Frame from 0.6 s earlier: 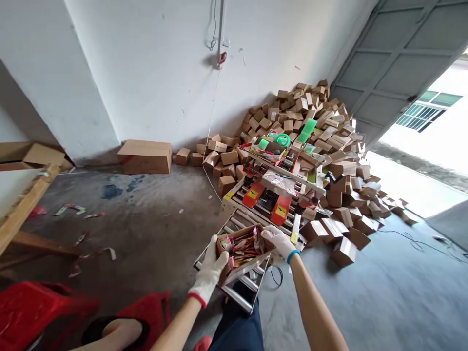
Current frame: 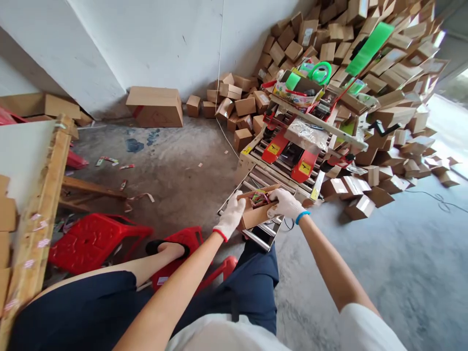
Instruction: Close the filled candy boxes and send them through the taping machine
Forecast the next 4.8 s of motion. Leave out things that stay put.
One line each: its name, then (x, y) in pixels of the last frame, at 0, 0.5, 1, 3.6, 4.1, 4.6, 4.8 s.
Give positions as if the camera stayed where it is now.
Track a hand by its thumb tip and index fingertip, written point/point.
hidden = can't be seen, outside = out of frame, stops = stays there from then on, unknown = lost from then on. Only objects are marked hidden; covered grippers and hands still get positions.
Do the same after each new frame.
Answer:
cardboard candy box: hidden hidden hidden hidden (170, 311) (262, 214) (259, 207)
left hand: (248, 203)/(242, 194) (257, 216)/(245, 198) (256, 217)/(244, 199) unknown
right hand: (276, 211)/(272, 202) (253, 199)/(258, 197) (255, 203)/(258, 202) unknown

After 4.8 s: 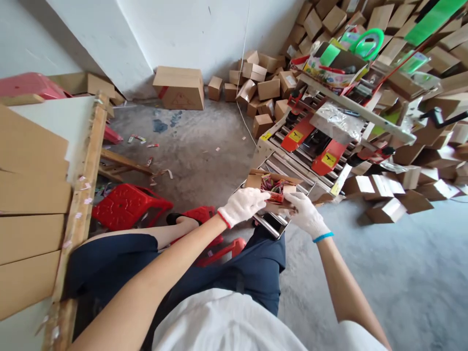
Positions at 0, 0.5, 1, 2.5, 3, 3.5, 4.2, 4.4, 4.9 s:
cardboard candy box: (22, 285) (22, 285) (22, 285) outside (230, 199) (282, 187) (279, 190) (284, 190) (286, 184)
left hand: (267, 202)/(272, 196) (263, 187)/(249, 164) (263, 191)/(259, 191) unknown
right hand: (283, 209)/(282, 195) (281, 194)/(291, 169) (288, 203)/(282, 186) unknown

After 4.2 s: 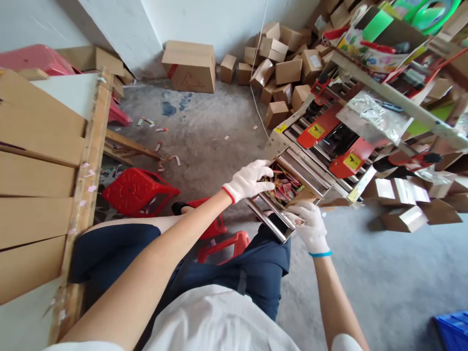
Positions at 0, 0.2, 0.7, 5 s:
cardboard candy box: (288, 189) (293, 189) (296, 184) hidden
cardboard candy box: (26, 270) (26, 270) (26, 270) outside
left hand: (272, 186)/(272, 177) (283, 195)/(282, 170) (291, 173)/(279, 171) unknown
right hand: (288, 213)/(287, 211) (301, 210)/(298, 211) (302, 194)/(309, 191) outside

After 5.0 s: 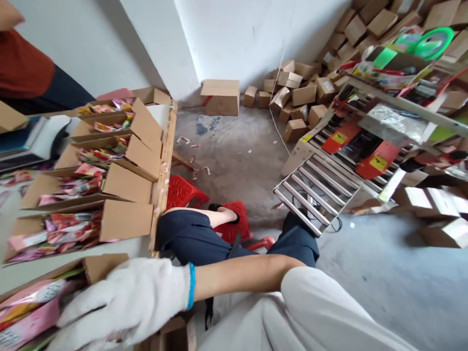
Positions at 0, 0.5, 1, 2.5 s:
cardboard candy box: (48, 304) (257, 189) (314, 197) (321, 201)
right hand: (91, 339)/(61, 344) (295, 182)/(295, 165) (332, 182)/(328, 180) (332, 200)/(337, 183)

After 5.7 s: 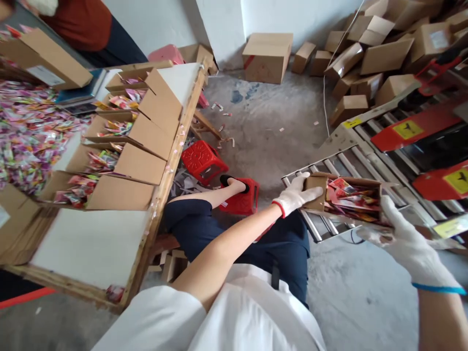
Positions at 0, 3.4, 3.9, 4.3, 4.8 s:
cardboard candy box: (88, 191) (39, 282) (322, 189) (325, 190) (315, 191)
right hand: (359, 226)/(376, 196) (111, 277)/(74, 253) (360, 196)/(367, 175) (347, 207)/(350, 183) (329, 183)/(336, 184)

